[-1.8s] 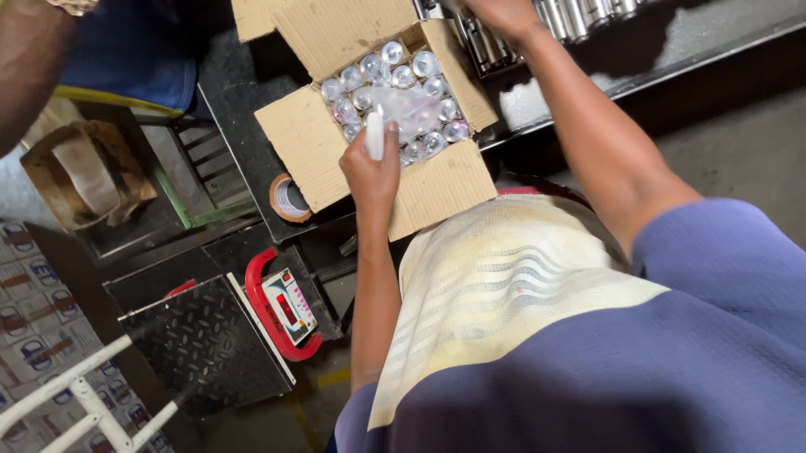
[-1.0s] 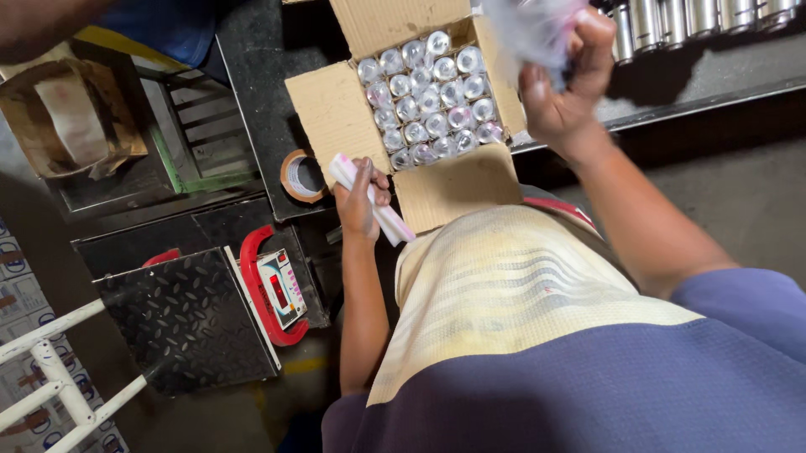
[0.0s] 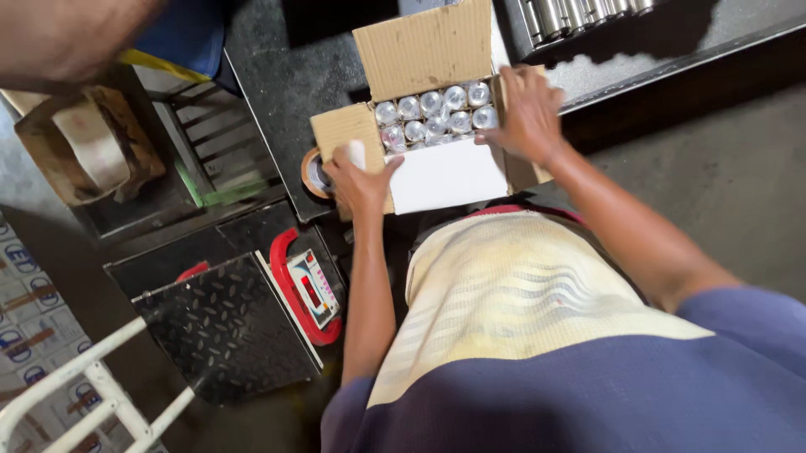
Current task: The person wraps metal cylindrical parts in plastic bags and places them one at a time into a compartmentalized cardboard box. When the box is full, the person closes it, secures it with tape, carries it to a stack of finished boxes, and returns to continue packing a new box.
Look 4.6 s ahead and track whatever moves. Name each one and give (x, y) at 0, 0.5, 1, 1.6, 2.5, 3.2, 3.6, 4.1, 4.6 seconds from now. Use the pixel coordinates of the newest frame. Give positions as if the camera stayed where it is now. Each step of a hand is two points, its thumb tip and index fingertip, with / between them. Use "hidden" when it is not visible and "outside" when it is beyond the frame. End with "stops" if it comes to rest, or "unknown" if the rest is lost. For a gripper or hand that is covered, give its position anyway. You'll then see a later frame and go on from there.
white cardboard box (first): (438, 138) (432, 149) (444, 145) (449, 141) (444, 141) (446, 148) (450, 155) stops
roll of brown tape: (322, 172) (322, 172) (322, 172) (322, 172) (446, 134) (421, 92) (404, 113) (463, 214) (393, 249)
folded bundle of plastic bags: (355, 164) (330, 183) (401, 164) (432, 180) (417, 193) (434, 183) (442, 211) (450, 239) (405, 293)
left hand: (400, 164)/(354, 163) (381, 160)/(346, 143) (413, 139)/(405, 115) (465, 158)/(449, 131) (473, 154)/(448, 132) (475, 168)/(446, 163) (468, 190)/(451, 185) (464, 210)/(457, 207) (410, 260)/(410, 256)
right hand: (489, 126)/(517, 65) (452, 211)/(446, 156) (538, 130)/(557, 96) (427, 135)/(417, 126) (450, 137)/(452, 129) (382, 105)/(399, 94) (376, 114)/(391, 84) (452, 199)/(452, 204) (398, 252)/(402, 235)

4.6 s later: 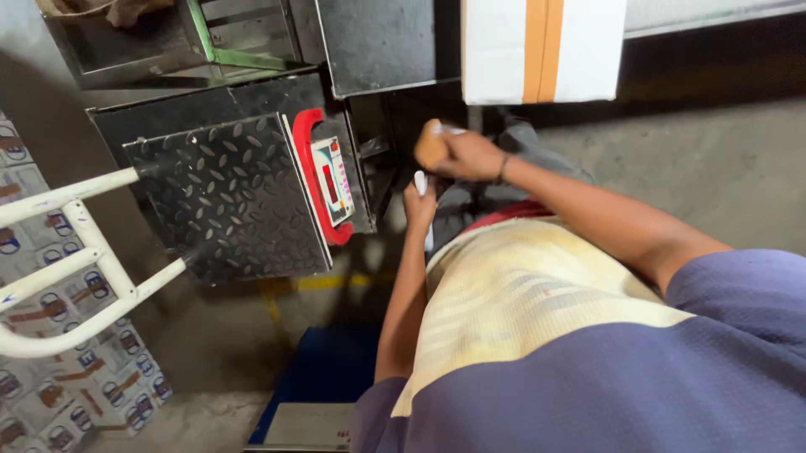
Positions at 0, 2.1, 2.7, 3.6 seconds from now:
white cardboard box (first): (543, 48) (253, 134) (566, 237) outside
roll of brown tape: (435, 147) (356, 44) stops
folded bundle of plastic bags: (424, 208) hidden (622, 263) outside
left hand: (439, 173)/(439, 169) (270, 234)/(272, 220) (617, 260)/(598, 243) outside
right hand: (433, 157)/(440, 140) (152, 99)/(165, 113) (515, 286)/(522, 284) outside

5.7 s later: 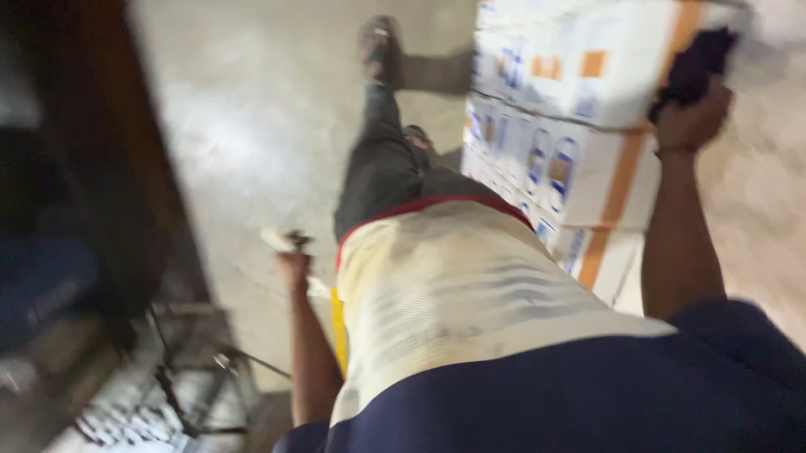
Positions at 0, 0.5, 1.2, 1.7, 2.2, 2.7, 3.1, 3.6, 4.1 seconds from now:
folded bundle of plastic bags: (287, 249) (330, 387) (302, 425) outside outside outside outside outside outside
dark cloth: (695, 69) (246, 274) hidden hidden hidden hidden hidden hidden hidden
left hand: (303, 224)/(302, 212) (325, 375)/(326, 368) (290, 415)/(294, 407) outside outside outside outside outside outside
right hand: (654, 76)/(704, 31) (238, 286)/(224, 268) (176, 358)/(180, 345) outside outside outside outside outside outside

